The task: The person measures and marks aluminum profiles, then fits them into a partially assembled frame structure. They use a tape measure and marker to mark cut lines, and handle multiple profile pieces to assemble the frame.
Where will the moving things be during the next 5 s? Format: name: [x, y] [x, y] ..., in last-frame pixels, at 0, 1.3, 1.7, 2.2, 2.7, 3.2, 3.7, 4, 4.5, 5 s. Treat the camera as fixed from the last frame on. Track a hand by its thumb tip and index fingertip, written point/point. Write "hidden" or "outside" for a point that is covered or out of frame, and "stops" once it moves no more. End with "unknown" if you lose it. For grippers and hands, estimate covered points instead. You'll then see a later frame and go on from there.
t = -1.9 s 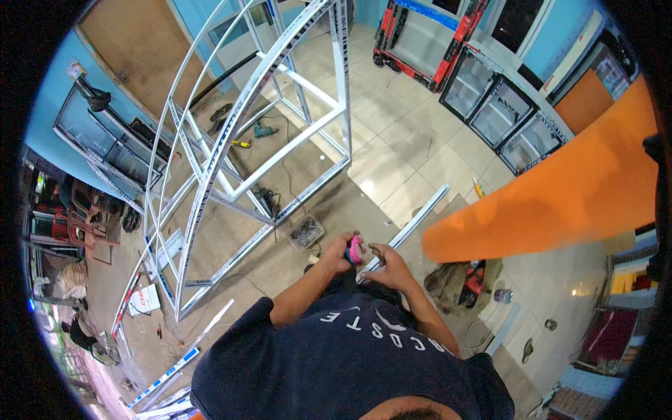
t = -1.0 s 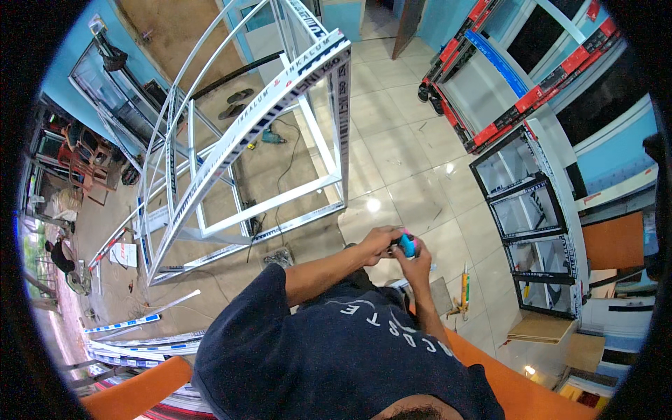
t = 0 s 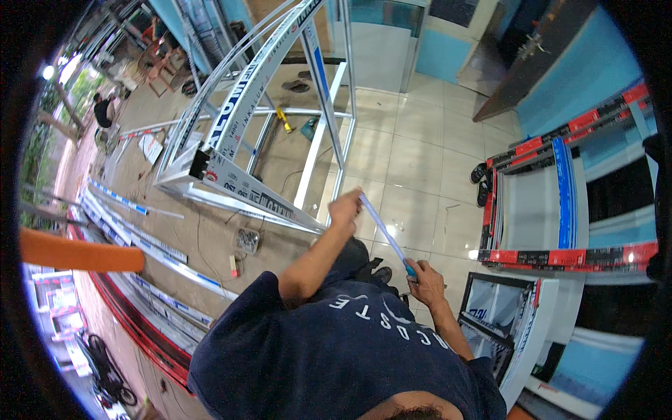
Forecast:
blue and pink tape measure: [412, 270] [508, 147] [463, 120] [373, 108] [348, 113] [340, 118] [336, 123] stops
left hand: [359, 188]/[362, 196] [347, 197]/[348, 200] [408, 239]/[411, 244] [390, 214]/[386, 219] [439, 248]/[437, 251] [400, 229]/[396, 238] [362, 196]/[359, 206] [344, 170]/[341, 182] [363, 185]/[360, 196] [375, 193]/[373, 205]
right hand: [410, 280]/[409, 261] [515, 151]/[505, 148] [464, 124]/[456, 119] [375, 110]/[368, 109] [353, 115]/[346, 116] [343, 119]/[339, 119] [340, 124]/[338, 126] [340, 124]/[333, 127] stops

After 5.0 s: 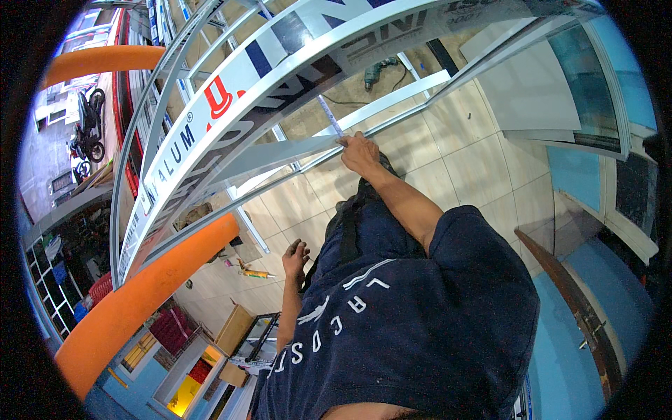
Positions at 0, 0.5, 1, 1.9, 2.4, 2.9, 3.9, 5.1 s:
left hand: [302, 243]/[300, 240] [304, 246]/[303, 243] [309, 252]/[308, 250] [314, 254]/[312, 251] [317, 254]/[315, 250] [330, 250]/[329, 248] [335, 253]/[333, 250] [339, 258]/[336, 256]

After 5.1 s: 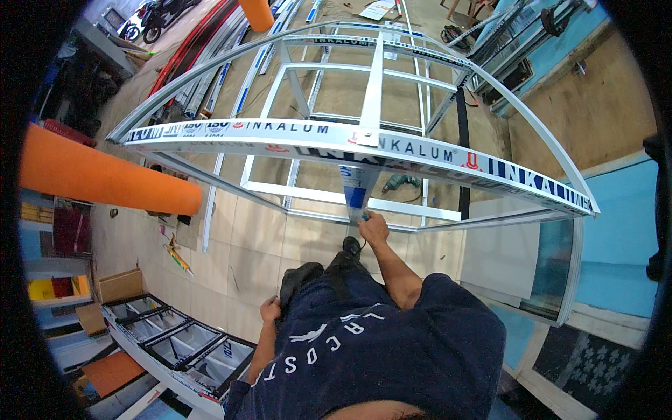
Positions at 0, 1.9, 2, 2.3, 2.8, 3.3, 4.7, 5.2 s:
blue and pink tape measure: [365, 217] [238, 217] [236, 216] [240, 226] [242, 190] [245, 155] hidden [297, 45]
left hand: [280, 300]/[276, 296] [188, 263]/[191, 264] [188, 263]/[191, 266] [183, 239]/[184, 242] [175, 182]/[176, 182] [183, 166]/[185, 167] [200, 105]/[201, 107] [245, 27]/[248, 26]
right hand: [362, 218]/[365, 213] [237, 221]/[243, 220] [233, 219]/[239, 217] [235, 228]/[243, 230] [235, 216]/[247, 224] [241, 153]/[250, 155] [264, 97]/[269, 102] [294, 43]/[300, 46]

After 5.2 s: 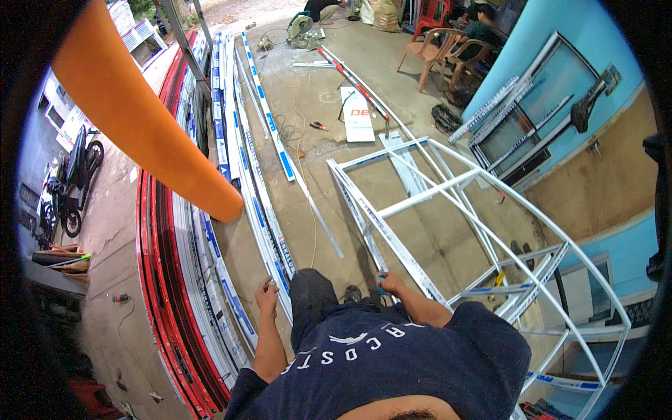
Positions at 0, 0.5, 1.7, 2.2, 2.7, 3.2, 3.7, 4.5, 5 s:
blue and pink tape measure: [382, 281] hidden [362, 102] [364, 66] [377, 58] [387, 53] [374, 39] [357, 24] [336, 37]
left hand: [273, 285]/[271, 278] [265, 250]/[264, 251] [287, 108]/[284, 113] [304, 54]/[305, 56] [335, 32]/[334, 33] [359, 27]/[361, 28] [345, 33]/[344, 34] [356, 31]/[353, 34] [347, 44]/[343, 46]
right hand: [380, 283]/[382, 278] [367, 237]/[375, 241] [357, 100]/[365, 105] [358, 64]/[367, 69] [362, 68]/[366, 72] [389, 50]/[394, 54] [386, 47]/[392, 53] [355, 24]/[354, 24] [337, 37]/[334, 38]

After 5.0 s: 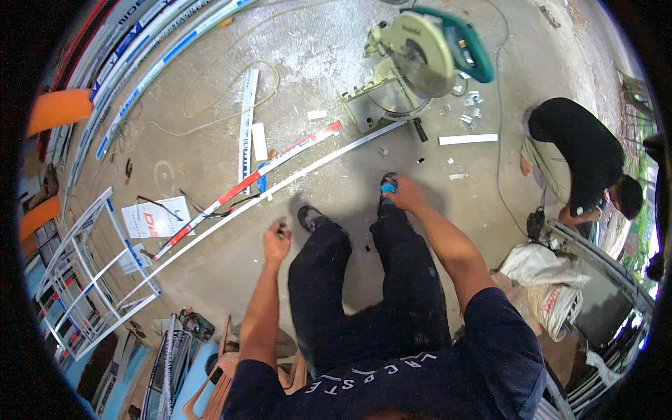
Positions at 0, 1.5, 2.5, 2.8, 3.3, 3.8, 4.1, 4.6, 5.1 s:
blue and pink tape measure: [388, 188] [354, 145] [268, 172] stops
red and white wrapped aluminum profile: [247, 183] [247, 183] [247, 183] [247, 183] [313, 137] [331, 138] [329, 137] [327, 144] [327, 144]
dark marking pencil: hidden [368, 168] hidden hidden hidden hidden [381, 111] [343, 123] [358, 120]
left hand: [289, 229]/[284, 216] [363, 140]/[357, 143] [273, 170]/[262, 165] [276, 171]/[266, 164] [276, 171]/[267, 164] [282, 173]/[274, 168] stops
right hand: [385, 193]/[392, 180] [360, 140]/[357, 142] [446, 73]/[449, 74] [443, 80]/[449, 81] [367, 122]/[359, 109] [407, 106]/[405, 94] [377, 101]/[366, 107] [333, 132]/[335, 131] [351, 117]/[342, 103]

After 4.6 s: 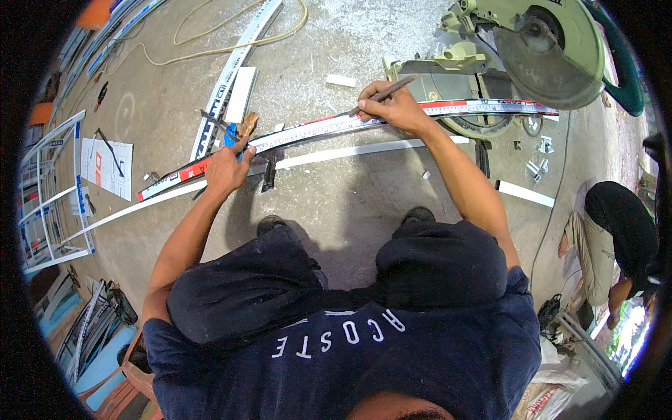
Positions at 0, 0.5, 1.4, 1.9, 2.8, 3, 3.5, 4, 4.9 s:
dark marking pencil: [382, 94] [412, 93] [379, 93] [377, 94] [378, 98] [378, 96] [378, 96] [422, 90] [421, 113]
right hand: [360, 103]/[362, 104] [406, 78]/[391, 60] [358, 115]/[357, 109] [358, 117]/[357, 112] [358, 118]/[358, 113] [357, 117]/[358, 113] [357, 117]/[358, 113] [388, 98]/[384, 88] [402, 123]/[406, 140]

